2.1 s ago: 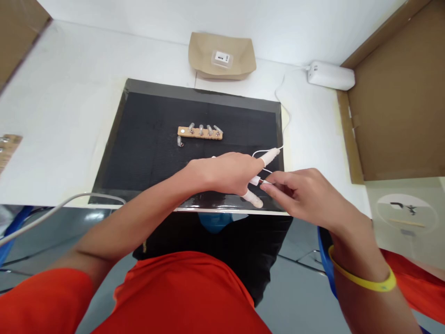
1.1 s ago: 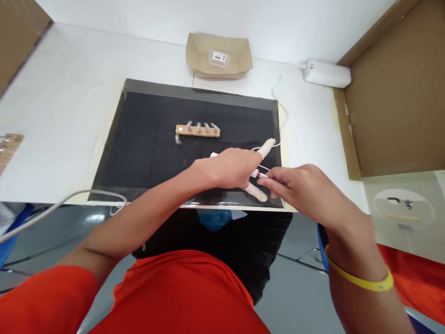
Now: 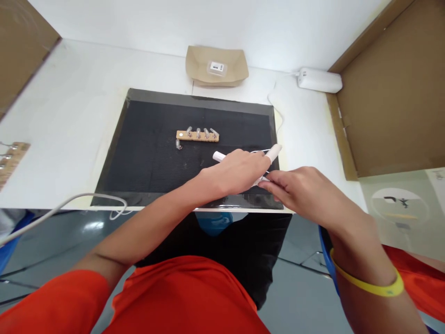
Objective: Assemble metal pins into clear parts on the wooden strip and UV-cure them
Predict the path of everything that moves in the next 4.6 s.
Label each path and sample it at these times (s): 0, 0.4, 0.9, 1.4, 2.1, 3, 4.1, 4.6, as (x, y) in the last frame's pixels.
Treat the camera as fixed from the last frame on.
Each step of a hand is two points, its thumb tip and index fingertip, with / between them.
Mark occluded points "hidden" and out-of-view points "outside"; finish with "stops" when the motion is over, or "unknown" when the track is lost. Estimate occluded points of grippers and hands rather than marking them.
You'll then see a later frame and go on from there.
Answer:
white UV curing pen: (237, 167) (235, 164) (239, 162) (235, 177) (230, 164) (232, 175) (223, 136) (219, 144)
thin white power cable: (264, 151) (281, 126) (281, 124) (249, 160) (251, 145) (241, 154) (254, 135) (249, 137)
left hand: (260, 172)/(266, 163) (257, 168)/(264, 160) (249, 185)/(275, 147) (196, 123)/(237, 123) (187, 124)/(209, 127) (148, 144)/(156, 133) (184, 150)/(182, 146) (183, 151)/(182, 151)
right hand: (262, 181)/(278, 194) (261, 181)/(273, 193) (264, 176)/(266, 183) (265, 190)/(267, 202) (251, 172)/(260, 147) (213, 177)/(219, 169) (205, 148)/(204, 139) (201, 154)/(199, 145)

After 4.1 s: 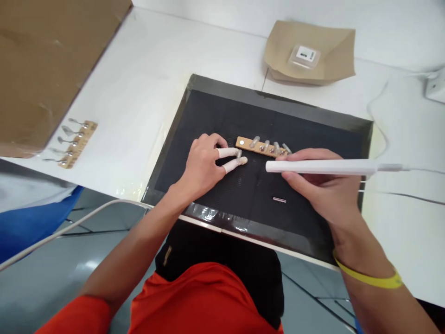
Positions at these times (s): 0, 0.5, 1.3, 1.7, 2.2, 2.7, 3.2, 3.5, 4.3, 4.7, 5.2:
white UV curing pen: (321, 167) (305, 172) (311, 174) (306, 174) (306, 177) (282, 195) (288, 187) (298, 182) (302, 177) (295, 178) (302, 181)
small clear part with metal pin: (239, 155) (243, 162) (245, 167) (245, 170) (245, 167) (243, 161) (243, 160) (242, 160) (239, 181) (240, 180) (247, 166)
thin white power cable: (410, 195) (386, 189) (380, 189) (384, 192) (389, 206) (337, 195) (353, 203) (365, 207) (396, 197) (388, 200) (382, 213)
left hand: (242, 159)/(239, 152) (244, 162)/(240, 160) (245, 170)/(238, 165) (248, 174)/(240, 170) (244, 167)/(243, 164) (241, 161)/(240, 157) (242, 161)/(241, 158) (241, 161)/(241, 159) (236, 186)/(242, 187) (239, 185)/(244, 185) (243, 167)/(240, 172)
right hand: (279, 170)/(286, 161) (269, 174)/(272, 164) (274, 176)/(278, 164) (270, 174)/(273, 163) (270, 174)/(275, 162) (256, 188)/(259, 179) (260, 182)/(264, 173) (267, 178)/(273, 168) (270, 188)/(277, 174) (266, 187)/(271, 175) (268, 180)/(272, 171)

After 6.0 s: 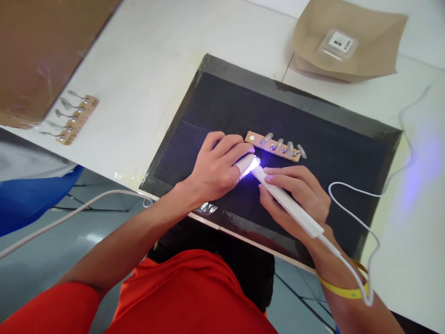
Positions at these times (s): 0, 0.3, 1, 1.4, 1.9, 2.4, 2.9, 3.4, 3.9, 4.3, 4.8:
white UV curing pen: (287, 201) (288, 201) (305, 199) (323, 199) (285, 216) (282, 212) (298, 208) (303, 203) (305, 194) (312, 191) (311, 189)
small clear part with metal pin: (255, 161) (256, 160) (256, 160) (256, 163) (256, 159) (254, 157) (250, 146) (236, 157) (231, 184) (226, 190) (224, 193)
thin white power cable: (355, 217) (357, 218) (379, 229) (426, 271) (360, 225) (356, 227) (362, 227) (376, 232) (440, 252) (443, 250) (440, 241)
left hand: (251, 159)/(254, 161) (248, 158)/(254, 160) (254, 159)/(253, 157) (253, 166)/(256, 159) (252, 160)/(255, 153) (247, 152)/(252, 150) (245, 145)/(246, 144) (233, 156)/(233, 155) (231, 190)/(234, 188) (228, 197)/(230, 195) (225, 199)/(226, 197)
right hand: (261, 184)/(263, 180) (262, 185)/(264, 180) (269, 183)/(275, 179) (279, 186)/(291, 180) (260, 193)/(262, 192) (259, 190)/(261, 186) (268, 183)/(275, 181) (269, 185)/(274, 183) (268, 197)/(276, 186) (274, 196)/(283, 184) (277, 195)/(284, 182)

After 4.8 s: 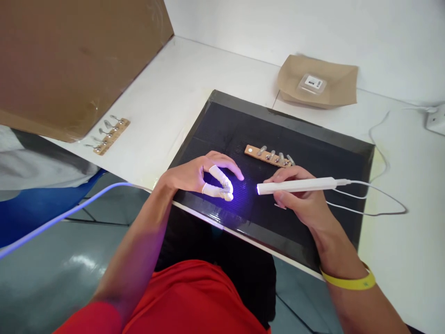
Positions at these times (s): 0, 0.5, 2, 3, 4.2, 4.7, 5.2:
white UV curing pen: (296, 186) (294, 184) (263, 208) (291, 195) (331, 178) (318, 171) (348, 158)
small clear part with metal pin: (228, 193) (230, 189) (238, 165) (244, 153) (250, 148) (250, 151) (249, 152)
thin white power cable: (382, 214) (376, 210) (337, 217) (350, 226) (368, 242) (357, 221) outside
left hand: (229, 198)/(230, 196) (232, 193)/(234, 192) (234, 164)/(237, 162) (243, 154)/(243, 154) (249, 157)/(251, 146) (249, 157)/(249, 150) (249, 158)/(247, 151)
right hand: (271, 191)/(276, 182) (267, 188)/(273, 181) (249, 198)/(241, 193) (269, 182)/(272, 177) (306, 162)/(314, 158) (315, 160)/(310, 151) (323, 153)/(315, 153)

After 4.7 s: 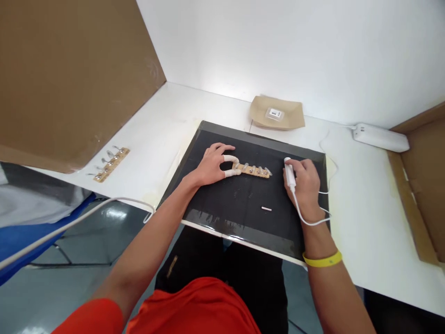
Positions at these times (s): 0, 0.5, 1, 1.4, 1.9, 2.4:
white UV curing pen: (290, 176) (304, 165) (319, 190) (305, 195) (308, 214) hidden
thin white power cable: (325, 212) (372, 194) (324, 158) (322, 158) (318, 156) (318, 156)
left hand: (237, 171)/(237, 165) (237, 172)/(235, 167) (237, 170)/(236, 166) (236, 170)/(235, 168) (233, 172)/(235, 168) (241, 180)/(240, 157)
right hand: (287, 169)/(283, 162) (290, 163)/(286, 163) (313, 185)/(311, 199) (304, 197)/(307, 206) (278, 186)/(277, 171) (270, 182)/(271, 149)

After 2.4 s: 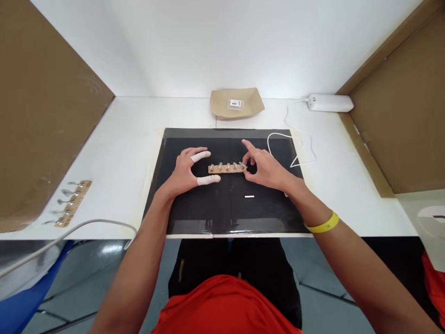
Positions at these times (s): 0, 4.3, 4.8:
left hand: (217, 178)/(212, 156) (221, 181)/(221, 172) outside/(185, 328)
right hand: (246, 171)/(238, 140) (307, 268)/(307, 253) (263, 219)/(264, 200)

